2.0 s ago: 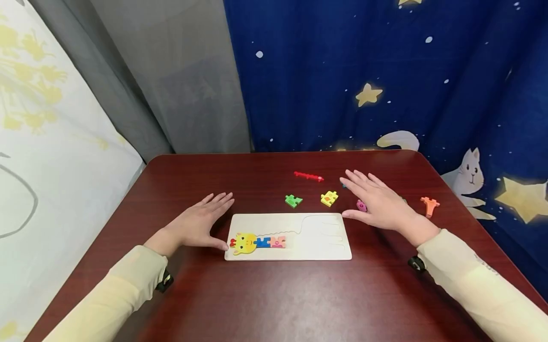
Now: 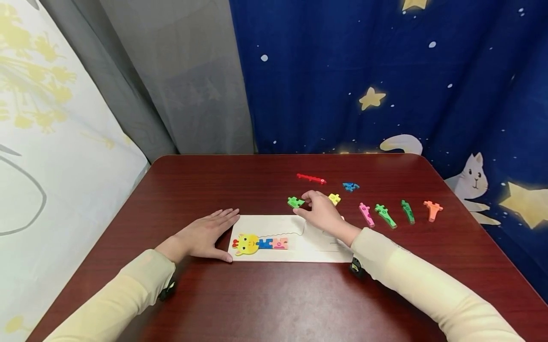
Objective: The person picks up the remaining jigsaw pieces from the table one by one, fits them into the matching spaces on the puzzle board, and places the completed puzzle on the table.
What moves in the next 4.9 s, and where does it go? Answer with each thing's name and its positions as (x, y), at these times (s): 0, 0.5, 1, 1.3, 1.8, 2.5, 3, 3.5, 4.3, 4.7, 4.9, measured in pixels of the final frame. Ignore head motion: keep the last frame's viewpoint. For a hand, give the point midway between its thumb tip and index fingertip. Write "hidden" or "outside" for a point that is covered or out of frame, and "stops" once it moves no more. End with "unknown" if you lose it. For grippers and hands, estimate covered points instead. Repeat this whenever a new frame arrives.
light green square jigsaw piece: (295, 202) (295, 202) (295, 202) (295, 202) (295, 202) (296, 203) (295, 202) (296, 201) (296, 205) (297, 210) (296, 214)
right hand: (294, 205) (291, 204) (291, 205) (292, 206) (292, 206) (293, 207) (293, 206) (293, 205) (294, 210) (295, 214) (294, 217)

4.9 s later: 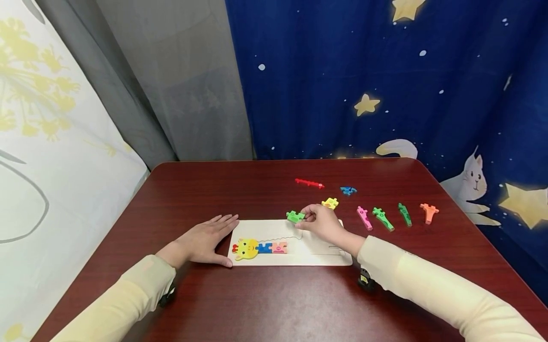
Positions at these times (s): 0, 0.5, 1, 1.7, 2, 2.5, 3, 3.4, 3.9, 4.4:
light green square jigsaw piece: (295, 218) (294, 226) (292, 236) (295, 243) (295, 244) stops
right hand: (294, 221) (293, 230) (293, 239) (295, 245) (294, 247) stops

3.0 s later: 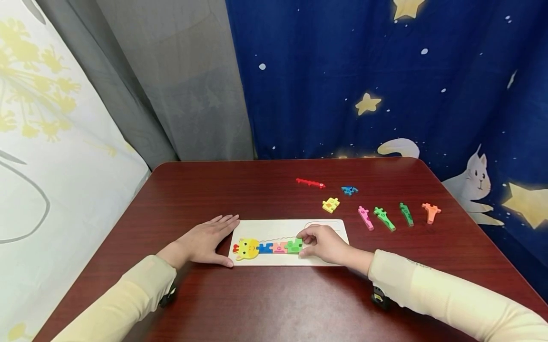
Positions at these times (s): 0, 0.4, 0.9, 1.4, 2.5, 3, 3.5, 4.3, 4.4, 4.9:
right hand: (293, 249) (293, 249) (293, 250) (293, 249) (294, 244) (298, 222) (315, 194) (318, 183) stops

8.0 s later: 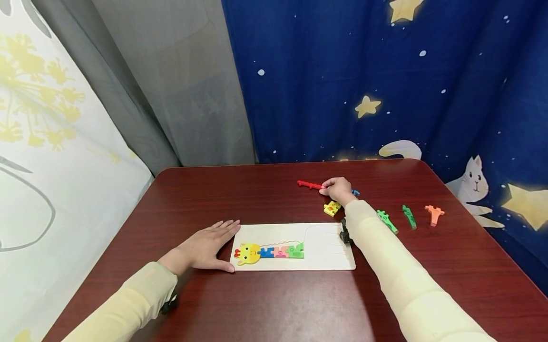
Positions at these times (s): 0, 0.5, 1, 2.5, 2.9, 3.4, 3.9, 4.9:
long red jigsaw piece: (311, 185) (312, 183) (308, 179) (295, 184) (294, 189) (288, 203) (287, 210) (284, 229)
right hand: (317, 189) (317, 187) (314, 183) (302, 188) (301, 194) (296, 206) (295, 214) (291, 232)

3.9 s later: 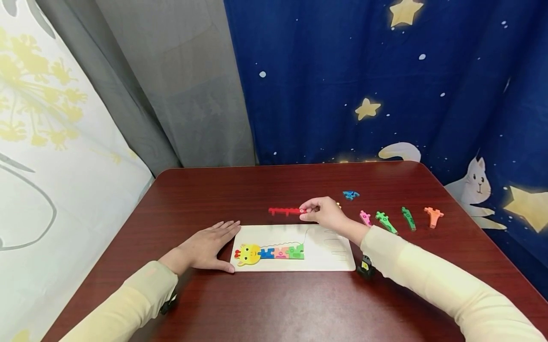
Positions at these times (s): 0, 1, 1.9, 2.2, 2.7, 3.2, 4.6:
long red jigsaw piece: (288, 211) (284, 230) (282, 240) stops
right hand: (296, 215) (291, 233) (290, 244) stops

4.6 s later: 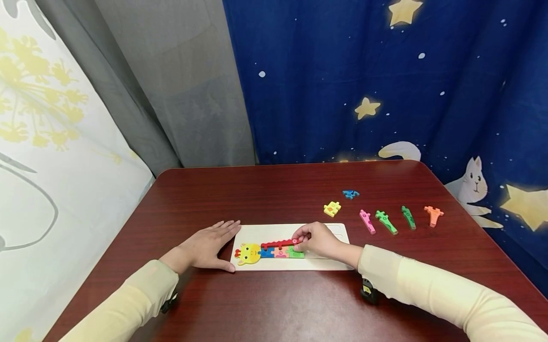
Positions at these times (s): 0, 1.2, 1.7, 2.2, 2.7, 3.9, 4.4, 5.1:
right hand: (287, 247) (288, 247) (288, 245) (289, 238) (295, 225) (319, 206) (325, 205) (329, 207)

